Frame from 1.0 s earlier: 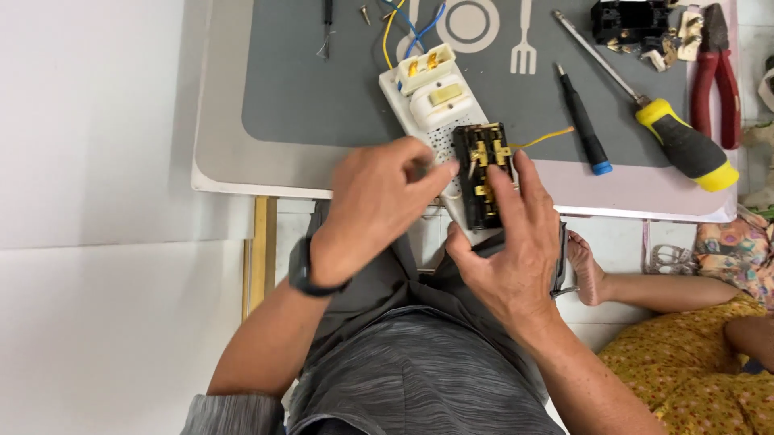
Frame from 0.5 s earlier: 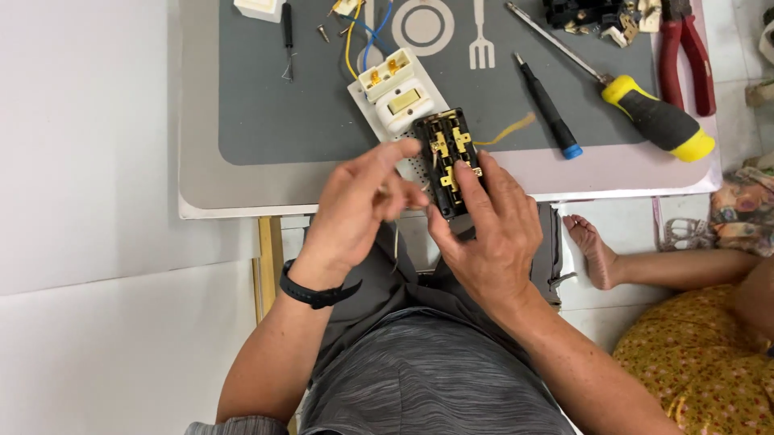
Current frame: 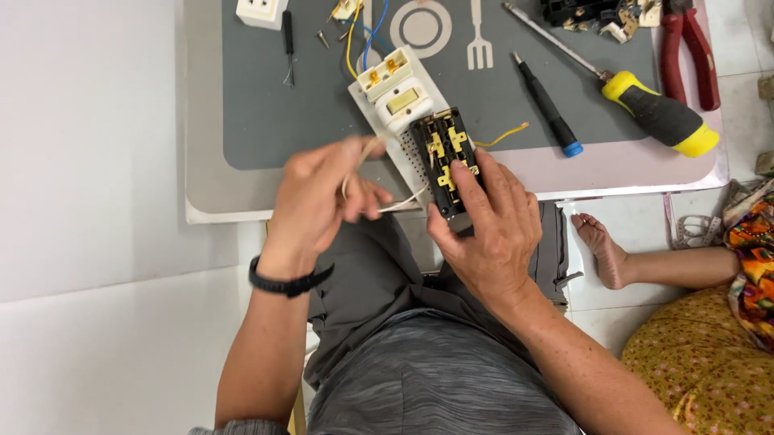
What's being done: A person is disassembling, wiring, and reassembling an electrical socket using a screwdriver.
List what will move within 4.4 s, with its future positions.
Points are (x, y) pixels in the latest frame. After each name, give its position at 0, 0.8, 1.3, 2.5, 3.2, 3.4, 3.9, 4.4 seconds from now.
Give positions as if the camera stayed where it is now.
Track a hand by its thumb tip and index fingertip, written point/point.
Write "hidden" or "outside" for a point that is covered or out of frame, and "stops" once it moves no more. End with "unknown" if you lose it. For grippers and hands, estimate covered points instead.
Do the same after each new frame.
black socket module with brass contacts: (449, 162) (442, 161) (446, 164) (439, 192) (466, 225) (470, 229) (478, 221) (477, 219)
white panel with switch and fuse holder: (412, 135) (406, 135) (410, 133) (416, 153) (430, 169) (430, 173) (436, 191) (434, 191)
white wire: (385, 209) (366, 246) (371, 258) (379, 283) (373, 290) (376, 292) (391, 297) (393, 274)
left hand: (357, 142)/(371, 194) (379, 162)/(395, 196) (381, 169)/(339, 189) (398, 192)/(362, 208) (418, 212)/(401, 227) (428, 228)/(426, 238) (410, 226)/(404, 248) (392, 245)/(398, 261)
right hand: (437, 198)/(455, 164) (431, 197)/(448, 165) (450, 201)/(490, 169) (449, 233)/(466, 206) (433, 264)/(463, 240) (431, 269)/(464, 242) (442, 261)/(467, 238) (447, 261)/(472, 232)

